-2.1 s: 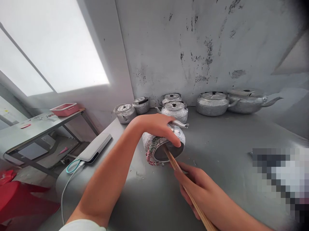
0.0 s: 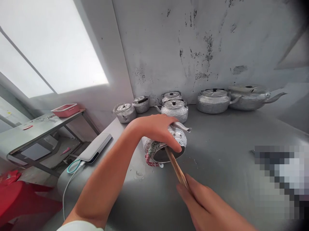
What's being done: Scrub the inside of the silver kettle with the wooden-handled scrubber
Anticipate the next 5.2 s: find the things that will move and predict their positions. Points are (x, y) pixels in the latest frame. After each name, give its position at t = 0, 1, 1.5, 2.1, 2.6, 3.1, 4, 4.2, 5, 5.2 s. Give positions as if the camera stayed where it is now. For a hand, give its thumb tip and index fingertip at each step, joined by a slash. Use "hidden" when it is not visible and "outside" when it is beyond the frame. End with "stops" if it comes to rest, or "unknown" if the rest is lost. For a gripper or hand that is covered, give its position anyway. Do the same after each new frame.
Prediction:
wooden-handled metal-headed scrubbing tool: (187, 187) (189, 182) (190, 183) (195, 183) (193, 181) (187, 182) (184, 184) (185, 184) (184, 182) (183, 181)
left hand: (182, 151)/(180, 122) (180, 150)/(178, 122) (181, 149)/(177, 121) (180, 148)/(176, 121) (180, 146)/(175, 120) (174, 146)/(173, 119) (173, 151)/(174, 123) (174, 152)/(174, 124) (172, 148)/(176, 126) (172, 148)/(176, 126)
right hand: (177, 182)/(189, 204) (177, 169)/(186, 191) (176, 162)/(184, 186) (179, 156)/(184, 178) (184, 165)/(179, 173) (176, 164)/(178, 183) (174, 167)/(178, 191) (174, 165)/(179, 190) (174, 163)/(182, 188) (173, 166)/(182, 192)

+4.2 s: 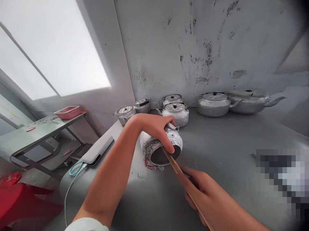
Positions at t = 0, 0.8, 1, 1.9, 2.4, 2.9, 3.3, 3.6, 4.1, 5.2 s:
wooden-handled metal-headed scrubbing tool: (186, 187) (185, 184) (184, 184) (185, 186) (189, 184) (193, 182) (189, 181) stops
left hand: (175, 154)/(175, 127) (173, 150)/(177, 129) (173, 150)/(177, 129) (177, 154)/(180, 130) (177, 154)/(180, 131) (178, 154)/(181, 130) (182, 155)/(180, 129) (183, 153)/(181, 130) stops
right hand: (175, 168)/(181, 192) (175, 165)/(183, 191) (174, 168)/(183, 194) (178, 182)/(187, 201) unknown

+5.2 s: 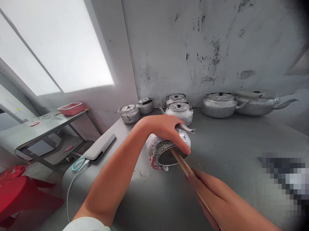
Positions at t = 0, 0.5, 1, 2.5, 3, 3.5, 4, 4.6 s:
right hand: (188, 171)/(198, 203) (184, 172)/(194, 202) (186, 173)/(196, 206) (188, 171)/(193, 198) (189, 169)/(196, 200) (190, 165)/(194, 188) (187, 170)/(195, 198) (184, 169)/(189, 193)

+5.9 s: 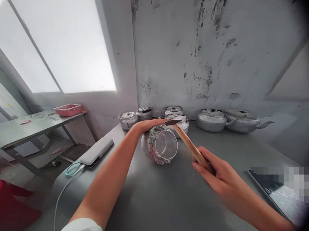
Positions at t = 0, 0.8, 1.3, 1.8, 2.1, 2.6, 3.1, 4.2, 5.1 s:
silver kettle with cloth-wrapped handle: hidden (165, 145) (163, 146) (162, 147) (162, 144) (163, 144) (171, 149) (174, 152) (174, 152)
wooden-handled metal-headed scrubbing tool: (195, 152) (199, 141) (203, 146) (205, 152) (206, 155) (202, 166) (200, 187) (198, 192) (198, 194)
right hand: (191, 162)/(203, 173) (195, 154)/(207, 157) (197, 153)/(213, 167) (202, 156)/(217, 167) (203, 161)/(219, 170) (209, 174)/(223, 180) (185, 170)/(192, 187) (183, 167)/(194, 190) (182, 168)/(185, 187)

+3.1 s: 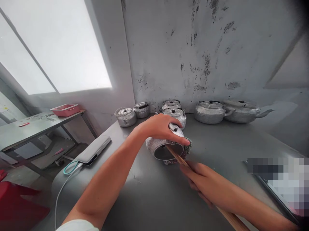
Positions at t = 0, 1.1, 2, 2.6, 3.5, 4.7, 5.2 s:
silver kettle with cloth-wrapped handle: (167, 143) (169, 146) (170, 146) (169, 146) (169, 146) (171, 148) (172, 149)
wooden-handled metal-headed scrubbing tool: (197, 179) (195, 184) (194, 186) (188, 186) (186, 187) (184, 187) (183, 190)
left hand: (189, 144)/(182, 130) (194, 146)/(186, 132) (194, 147)/(187, 133) (190, 147)/(184, 132) (193, 148)/(186, 133) (195, 156)/(191, 136) (195, 163)/(194, 138)
right hand: (181, 164)/(189, 180) (179, 160)/(191, 182) (178, 161)/(181, 180) (175, 165)/(173, 177) (176, 168)/(172, 179) (174, 179)/(185, 203) (175, 180)/(180, 205)

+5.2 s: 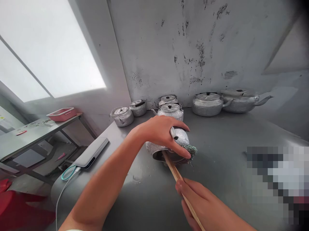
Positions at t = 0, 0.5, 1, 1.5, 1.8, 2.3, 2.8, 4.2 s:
wooden-handled metal-headed scrubbing tool: (182, 187) (183, 183) (184, 183) (185, 184) (184, 183) (186, 182) (186, 179) (185, 182)
left hand: (192, 158)/(191, 132) (191, 151)/(188, 130) (189, 145)/(185, 128) (187, 144)/(183, 126) (186, 143)/(183, 126) (186, 141)/(182, 126) (181, 137)/(180, 125) (187, 144)/(190, 126)
right hand: (174, 177)/(180, 203) (174, 172)/(182, 197) (178, 167)/(176, 181) (176, 173)/(177, 187) (177, 164)/(171, 173) (176, 160)/(171, 172) (178, 158)/(178, 176) (180, 162)/(173, 172)

